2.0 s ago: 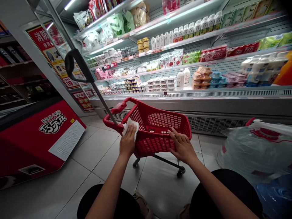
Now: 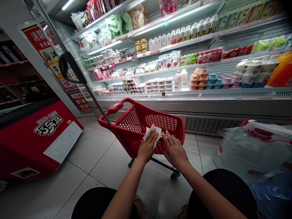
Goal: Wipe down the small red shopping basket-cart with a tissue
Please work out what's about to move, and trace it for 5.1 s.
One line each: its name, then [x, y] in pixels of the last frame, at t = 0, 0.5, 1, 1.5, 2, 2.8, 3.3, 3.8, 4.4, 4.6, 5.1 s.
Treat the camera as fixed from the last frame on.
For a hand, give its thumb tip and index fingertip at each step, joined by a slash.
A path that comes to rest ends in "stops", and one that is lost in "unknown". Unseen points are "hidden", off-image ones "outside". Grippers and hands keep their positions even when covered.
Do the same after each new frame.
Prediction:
small red shopping cart: [147, 130] [145, 128] [151, 125] [153, 125] [154, 125] [155, 124] [155, 124] [155, 124] [153, 125] stops
white tissue: [153, 134] [140, 132] [150, 134] [145, 135] [147, 143] [149, 141] [157, 142] [162, 155] [144, 144] [155, 143] [163, 156]
left hand: [151, 143]/[158, 132] [144, 138]/[145, 129] [154, 141]/[156, 132] [150, 144]/[149, 133] [147, 152]/[152, 140] [148, 151]/[153, 139] [158, 153]/[161, 139] [164, 166]/[170, 154] [149, 153]/[150, 141] [158, 154]/[161, 142] [164, 157]/[165, 156]
right hand: [166, 149]/[164, 133] [153, 152]/[151, 136] [160, 148]/[157, 142] [162, 150]/[161, 133] [163, 153]/[159, 136] [165, 151]/[164, 135] [164, 152]/[164, 134] [167, 151]/[166, 134] [164, 152]/[165, 135] [164, 153]/[165, 136] [164, 164]/[157, 142]

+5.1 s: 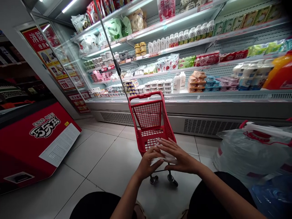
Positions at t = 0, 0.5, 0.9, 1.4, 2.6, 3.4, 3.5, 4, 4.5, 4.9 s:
small red shopping cart: [152, 128] [152, 128] [151, 128] [150, 129] [147, 130] [151, 126] [153, 126] [156, 126] [160, 125] [161, 126]
white tissue: [163, 159] [158, 155] [172, 134] [169, 146] [158, 137] [158, 133] [153, 136] [168, 125] [178, 122] [188, 119]
left hand: [164, 161]/[166, 160] [157, 155]/[158, 153] [150, 153]/[151, 146] [149, 159]/[154, 149] [135, 151]/[129, 140] [131, 138]/[129, 129] [136, 137]/[131, 128] [146, 141]/[140, 129] [155, 140]/[152, 128] [156, 141]/[154, 129]
right hand: [164, 168]/[157, 145] [165, 159]/[156, 148] [179, 144]/[171, 132] [175, 154]/[163, 149] [165, 144]/[153, 140] [161, 141]/[150, 134] [155, 145]/[145, 138] [170, 134]/[161, 126] [179, 130]/[170, 122] [191, 127]/[179, 120]

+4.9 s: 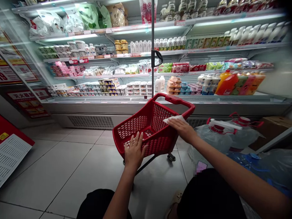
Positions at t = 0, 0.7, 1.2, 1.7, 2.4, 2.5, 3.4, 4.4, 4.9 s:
small red shopping cart: [151, 129] [150, 129] [149, 129] [147, 128] [150, 127] [150, 127] [148, 126] [146, 127] [144, 126]
white tissue: [174, 120] [175, 123] [176, 121] [164, 127] [159, 128] [165, 124] [162, 124] [154, 133] [155, 130]
left hand: [146, 145]/[144, 133] [162, 146]/[159, 133] [160, 147]/[158, 134] [155, 147]/[153, 134] [143, 145]/[145, 135] [145, 147]/[149, 136] [147, 145]/[147, 134] [150, 149]/[143, 135] [143, 148]/[140, 135]
right hand: [177, 128]/[167, 122] [178, 131]/[168, 124] [181, 131]/[170, 124] [167, 135]/[157, 128] [164, 136]/[154, 130] [168, 132]/[159, 125] [162, 132]/[155, 124] [155, 144]/[148, 136] [157, 138]/[150, 131]

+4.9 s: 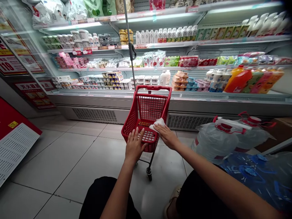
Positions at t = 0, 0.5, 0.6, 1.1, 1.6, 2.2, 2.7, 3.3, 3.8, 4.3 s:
white tissue: [158, 125] [158, 133] [161, 132] [159, 137] [160, 137] [162, 138] [169, 131] [166, 137] [163, 137] [159, 133]
left hand: [145, 143]/[143, 129] [148, 145]/[145, 131] [143, 143]/[140, 129] [150, 146]/[148, 131] [153, 148]/[152, 132] [158, 151]/[158, 134] [151, 147]/[153, 132] [148, 141]/[149, 127] stops
right hand: [159, 133]/[153, 126] [164, 145]/[156, 136] [167, 143]/[159, 133] [163, 145]/[155, 136] [157, 148]/[151, 139] [161, 148]/[156, 137] [172, 142]/[168, 132] [170, 151]/[163, 141] [166, 147]/[156, 138] [157, 140]/[149, 131]

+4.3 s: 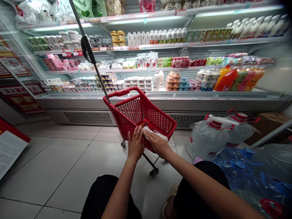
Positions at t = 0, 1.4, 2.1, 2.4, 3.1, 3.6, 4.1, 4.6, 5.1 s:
small red shopping cart: [141, 122] [145, 122] [148, 123] [147, 124] [146, 125] [146, 126] [147, 126] [146, 125] [144, 124]
white tissue: [154, 134] [160, 132] [160, 129] [170, 131] [163, 132] [147, 129] [160, 131] [163, 130] [167, 133]
left hand: [141, 142]/[144, 129] [149, 137]/[148, 124] [146, 135]/[144, 122] [139, 137]/[142, 123] [132, 136]/[135, 122] [132, 133]/[133, 120] [134, 138]/[136, 124] [132, 137]/[136, 122] [149, 139]/[153, 126]
right hand: [152, 141]/[144, 132] [156, 138]/[149, 128] [155, 135]/[151, 125] [167, 136]/[162, 127] [161, 137]/[155, 128] [135, 131]/[131, 123] [156, 135]/[150, 126] [162, 135]/[156, 126] [156, 134]/[151, 126]

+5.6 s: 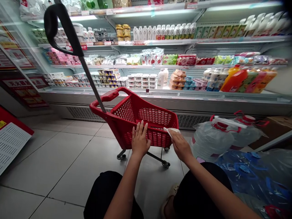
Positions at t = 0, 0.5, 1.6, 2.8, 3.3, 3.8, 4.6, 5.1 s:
white tissue: [172, 131] [165, 133] [164, 137] [157, 141] [157, 140] [161, 126] [142, 144] [153, 124]
left hand: [147, 139]/[147, 124] [143, 138]/[143, 124] [144, 134]/[140, 123] [146, 136]/[142, 125] [150, 139]/[147, 126] [147, 139]/[147, 127] [129, 135]/[122, 125] [139, 141]/[134, 129]
right hand: [172, 139]/[168, 128] [166, 139]/[160, 128] [165, 147]/[159, 137] [154, 152]/[144, 143] [159, 151]/[150, 141] [168, 135]/[161, 128] [149, 156]/[137, 151] [158, 133]/[151, 125]

